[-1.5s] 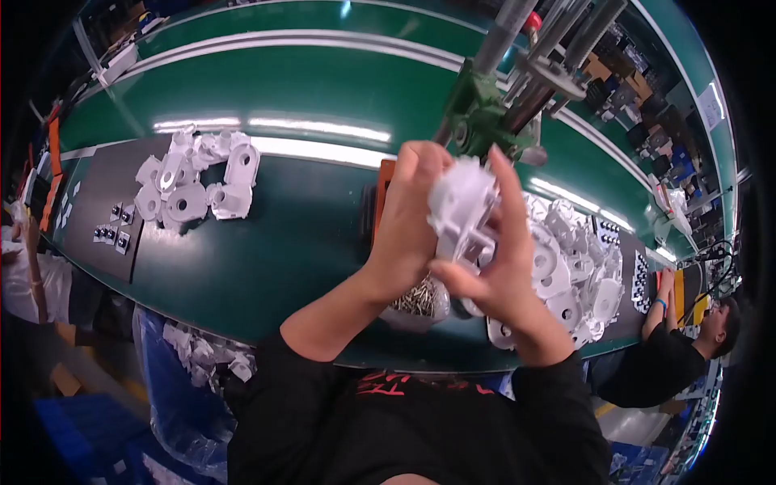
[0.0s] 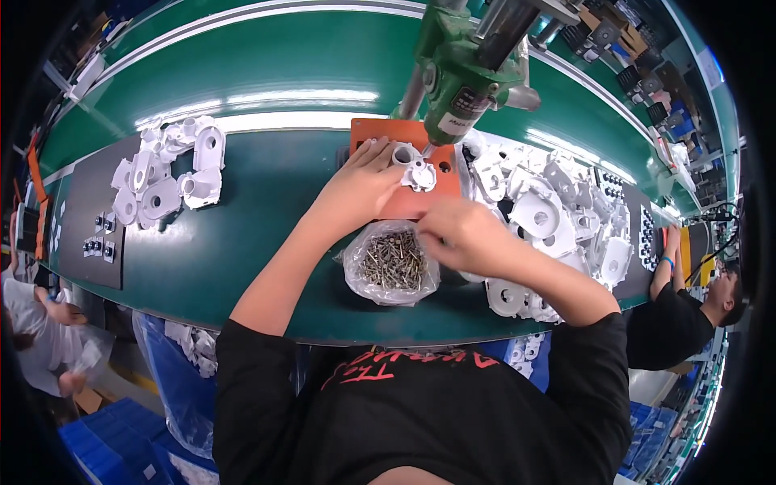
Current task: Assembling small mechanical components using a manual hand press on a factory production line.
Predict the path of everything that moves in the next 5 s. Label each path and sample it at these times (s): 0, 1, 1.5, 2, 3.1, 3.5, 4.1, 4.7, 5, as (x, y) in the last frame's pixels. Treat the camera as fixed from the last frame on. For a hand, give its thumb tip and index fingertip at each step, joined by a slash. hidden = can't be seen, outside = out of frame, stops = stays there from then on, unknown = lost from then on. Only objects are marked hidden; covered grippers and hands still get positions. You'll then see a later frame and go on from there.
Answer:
white plastic housing assembly: (409, 167) (412, 165) (404, 168) (392, 171) (392, 167) (393, 166) (395, 165) (386, 165) (387, 159)
small black cap: hidden (470, 147) (418, 159) hidden (413, 164) stops
left hand: (395, 183)/(396, 168) (395, 198)/(387, 172) stops
right hand: (428, 240)/(426, 229) (473, 156)/(464, 148) (425, 161)/(429, 156) (427, 194)/(421, 173) (436, 163)/(432, 156) (429, 158)/(424, 152) (423, 163)/(422, 150) (519, 40)/(514, 44) outside

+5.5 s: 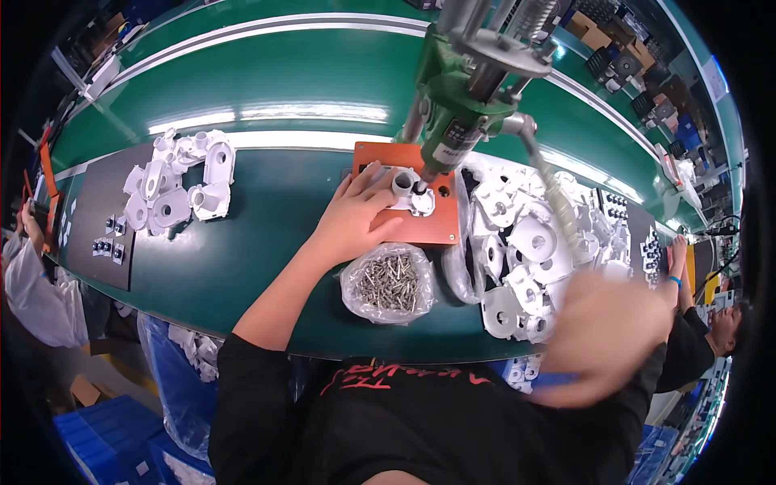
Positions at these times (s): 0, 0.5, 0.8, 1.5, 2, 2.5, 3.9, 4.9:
white plastic housing assembly: (409, 192) (435, 201) (415, 152) (331, 90) stops
white plastic housing with tube: (219, 164) (219, 164) (219, 164) (252, 139) (277, 110) (374, 168) (459, 237) (424, 187)
white plastic plate with pegs: (533, 239) (533, 239) (533, 239) (543, 251) (533, 252) (460, 236) (466, 243) hidden
metal hand press lever: (553, 192) (597, 93) (551, 99) stops
small black cap: (420, 188) (420, 188) (422, 143) hidden hidden hidden hidden hidden
left hand: (397, 219)/(392, 202) (435, 200)/(430, 168) (427, 168)/(408, 148) (272, 139)/(237, 122) (263, 84)/(299, 76) (398, 132)/(398, 115) (464, 301)/(467, 228) (432, 203)/(438, 189)
right hand: (533, 370)/(554, 345) (673, 60)/(657, 41) (591, 58)/(571, 48) (546, 276)/(553, 226) (548, 286)/(573, 188) (511, 281)/(567, 193) (453, 269)/(511, 189) (499, 191)/(496, 186)

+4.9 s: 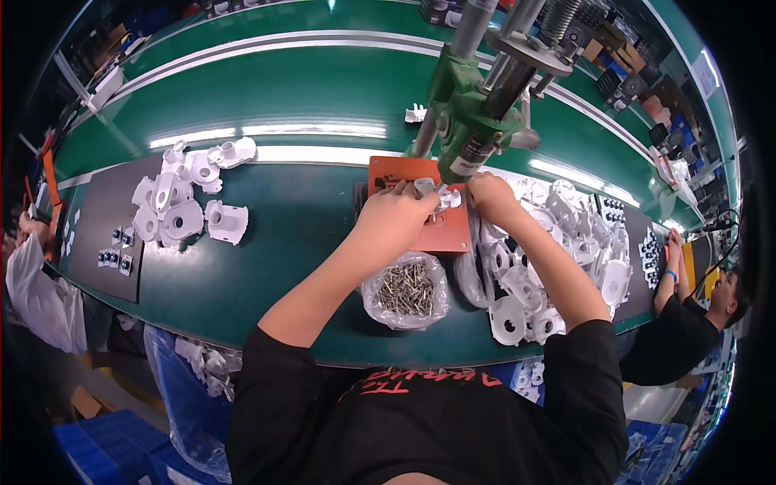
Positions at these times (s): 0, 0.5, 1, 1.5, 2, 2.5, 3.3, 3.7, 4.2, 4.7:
small black cap: hidden (472, 183) (451, 192) (433, 198) stops
left hand: (421, 211)/(425, 197) (418, 209)/(416, 201) (404, 215)/(410, 211) (394, 219)/(403, 217) (394, 208)/(399, 209) (399, 207)/(401, 207) (401, 204)/(402, 204) unknown
right hand: (475, 193)/(472, 189) (475, 191)/(477, 187) (456, 184)/(456, 181) (438, 191)/(433, 173) (439, 195)/(437, 178) (445, 239)/(447, 229) (415, 274)/(408, 261) (410, 272)/(405, 261) (407, 273)/(403, 262) (422, 264)/(421, 260)

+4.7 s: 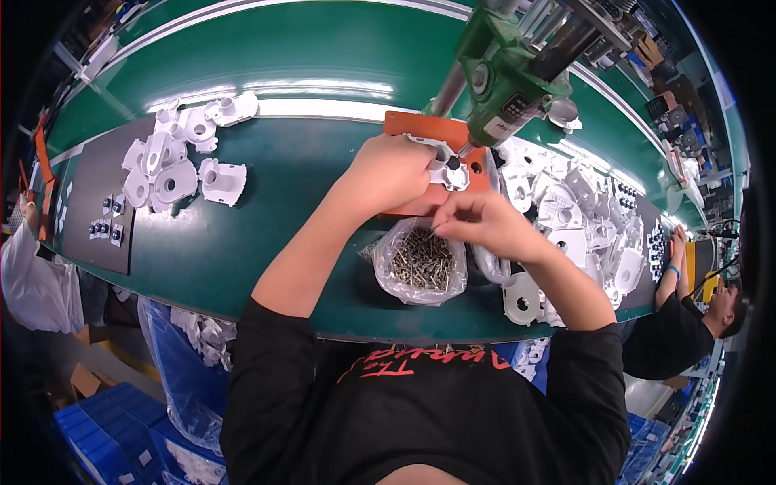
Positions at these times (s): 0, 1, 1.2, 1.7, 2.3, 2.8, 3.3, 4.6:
white plastic housing with tube: (440, 161) (437, 156) (439, 156) (440, 156) (437, 154) (430, 152) (461, 158) (465, 167)
small metal pin: (433, 232) (455, 156) (454, 156) (460, 158) hidden hidden hidden hidden
left hand: (416, 166)/(419, 166) (427, 186)/(423, 187) (428, 185)/(424, 187) (427, 185)/(424, 186) (424, 188)/(427, 184) (409, 184)/(407, 184) (428, 186)/(429, 185) (422, 165)/(425, 154)
right hand: (440, 232)/(439, 228) (458, 158)/(456, 151) (456, 160)/(456, 154) (474, 158)/(472, 150) outside outside unknown

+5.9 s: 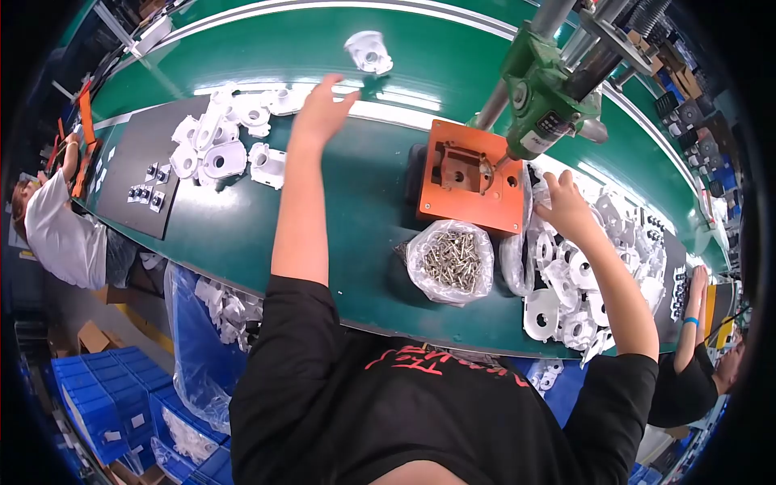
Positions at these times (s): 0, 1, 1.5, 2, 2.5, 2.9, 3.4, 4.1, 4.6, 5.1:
white plastic housing with tube: (268, 166) (398, 105) (463, 181) (464, 177) (479, 187) (514, 194) (508, 191) (492, 175) (492, 177) (487, 172)
white plastic plate with pegs: (544, 201) (539, 233) (520, 177) (507, 182) (512, 198) (527, 202) (515, 197) hidden hidden hidden
left hand: (354, 92)/(339, 75) (396, 102)/(405, 75) (486, 109)/(486, 125) (511, 153)/(502, 134) (528, 187)/(524, 159) (525, 148)/(517, 175) (502, 170)/(497, 168) (465, 184)/(477, 174) (461, 185)/(472, 177) (461, 186)/(468, 180)
right hand: (541, 208)/(545, 175) (538, 264)/(547, 185) (493, 207)/(505, 142) (486, 208)/(500, 132) (495, 234)/(502, 136) (508, 251)/(531, 123) (513, 258)/(527, 139) (495, 265)/(491, 248) (539, 187)/(537, 179) (526, 171)/(528, 171)

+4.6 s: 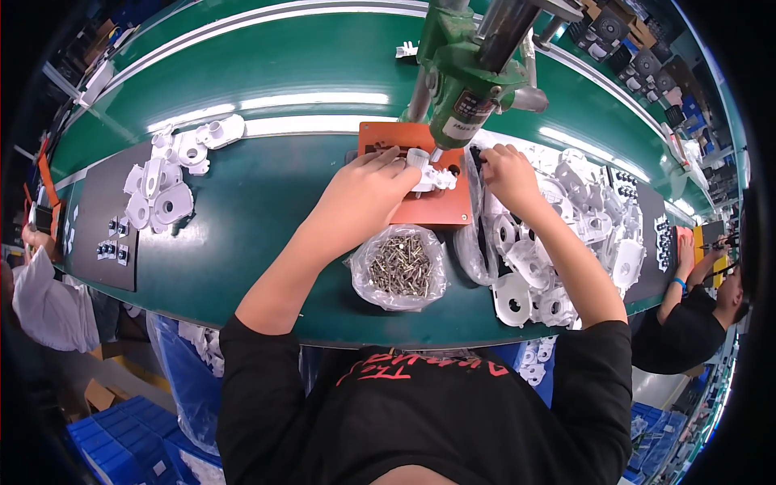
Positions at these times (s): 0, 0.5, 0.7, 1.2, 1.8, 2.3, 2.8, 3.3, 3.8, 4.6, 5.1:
white plastic housing with tube: (424, 172) (419, 169) (418, 168) (414, 168) stops
small black cap: hidden hidden hidden hidden hidden (474, 146) (473, 144) (453, 152) (430, 162) stops
right hand: (488, 167)/(485, 159) (472, 153)/(475, 152) (476, 152)/(475, 150) (472, 152)/(473, 150) (474, 153)/(475, 149) (475, 152)/(469, 140) (468, 151)/(465, 142) (462, 146)/(458, 139) (436, 167)/(436, 155) (434, 185)/(427, 170) (460, 176)/(454, 165)

